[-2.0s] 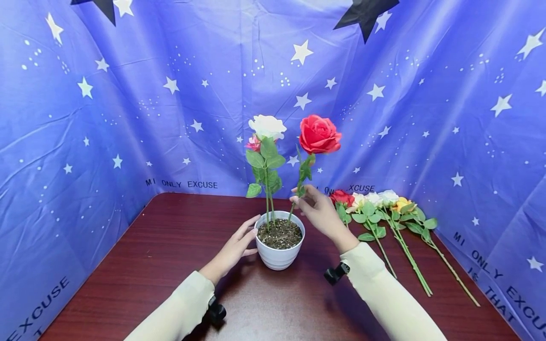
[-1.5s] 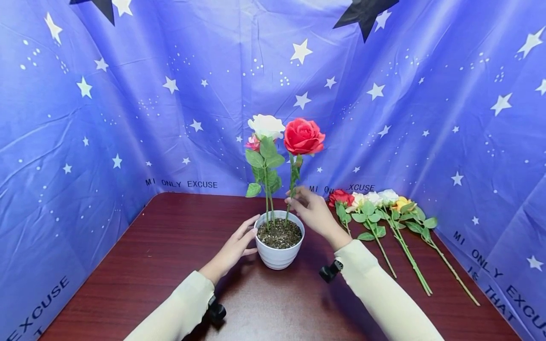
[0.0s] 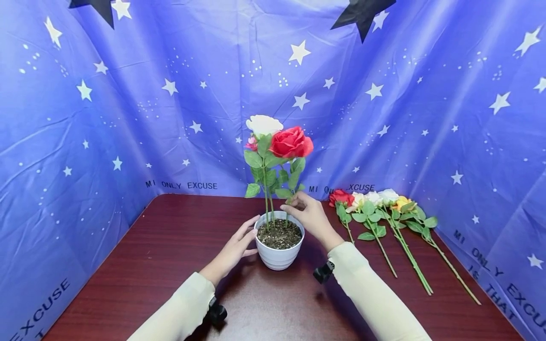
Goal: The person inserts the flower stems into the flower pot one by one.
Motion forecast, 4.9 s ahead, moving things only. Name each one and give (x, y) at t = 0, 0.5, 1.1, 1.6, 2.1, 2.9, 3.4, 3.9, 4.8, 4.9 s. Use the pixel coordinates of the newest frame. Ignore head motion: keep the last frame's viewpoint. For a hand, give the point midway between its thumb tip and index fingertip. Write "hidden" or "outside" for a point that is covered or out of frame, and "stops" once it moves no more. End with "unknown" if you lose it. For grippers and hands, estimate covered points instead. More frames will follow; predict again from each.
red rose: (292, 168) (297, 170) (303, 169) (281, 173) (289, 172) stops
right hand: (289, 207) (288, 208) (290, 211) (286, 214) (286, 213) (291, 211) (310, 216) (331, 226) (359, 249) (360, 250)

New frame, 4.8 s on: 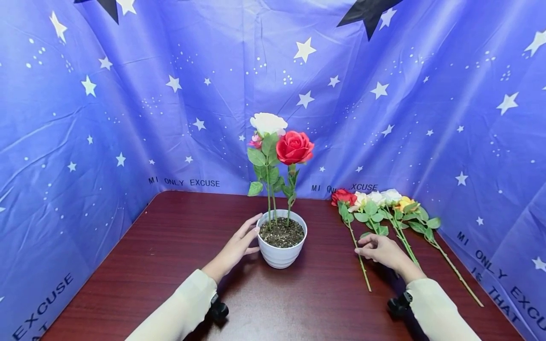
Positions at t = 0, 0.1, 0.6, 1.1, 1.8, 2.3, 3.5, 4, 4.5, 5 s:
red rose: (347, 215) (347, 215) (347, 215) (344, 215) (343, 210) (350, 192) (357, 146) (344, 133) (332, 138) (316, 147)
right hand: (362, 249) (362, 249) (359, 251) (360, 254) (359, 250) (360, 238) (344, 200) (329, 190) (311, 192) (296, 197)

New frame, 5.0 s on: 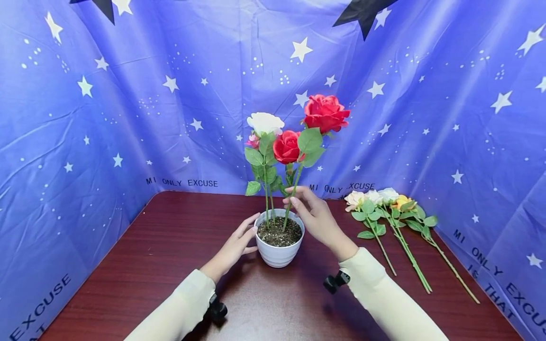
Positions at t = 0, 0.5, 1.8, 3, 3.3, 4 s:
red rose: (311, 146) (300, 148) (271, 161) (287, 164) (276, 163) (279, 163)
right hand: (293, 196) (287, 197) (280, 210) stops

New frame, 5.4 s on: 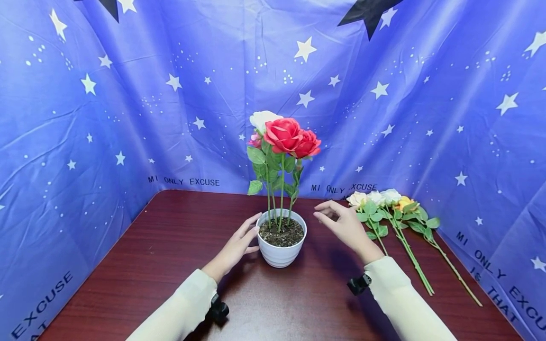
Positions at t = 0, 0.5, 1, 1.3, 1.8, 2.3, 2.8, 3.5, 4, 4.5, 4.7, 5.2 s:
pale peach rose: (369, 218) (369, 218) (369, 218) (369, 218) (369, 218) (369, 216) (371, 209) (372, 182) (363, 166) (350, 162) (346, 159) (330, 156)
right hand: (320, 213) (343, 218) (364, 226) (377, 233) (386, 247) (385, 248) (386, 244) (378, 226) (363, 213) (347, 212) (340, 212) (317, 212)

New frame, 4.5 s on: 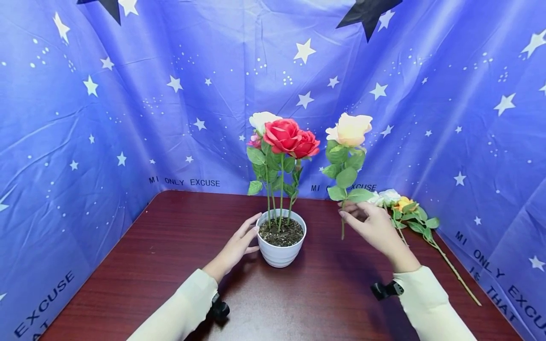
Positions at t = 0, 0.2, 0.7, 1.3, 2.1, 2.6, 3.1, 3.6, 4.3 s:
pale peach rose: (346, 161) (342, 157) (326, 155) (298, 165) (269, 178) (266, 180) (263, 182) (270, 185) (262, 185)
right hand: (346, 211) (339, 211) (316, 211) (281, 212) (268, 221) (269, 223) (271, 225) (269, 223) (271, 227)

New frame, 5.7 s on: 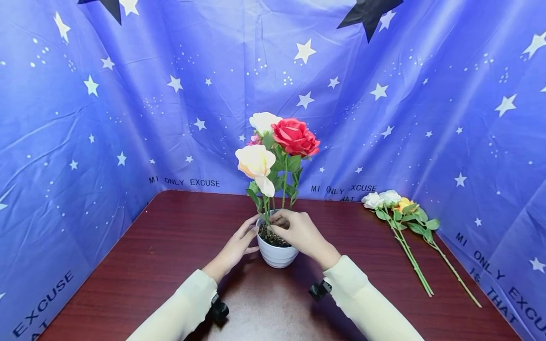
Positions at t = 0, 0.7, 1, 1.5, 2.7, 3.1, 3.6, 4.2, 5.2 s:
white rose: (386, 218) (386, 218) (386, 218) (386, 218) (386, 218) (386, 218) (386, 220) (388, 212) (384, 166)
right hand: (273, 225) (291, 223) (308, 224) (344, 227) (412, 248) (412, 254) (408, 254) (408, 250) (390, 218)

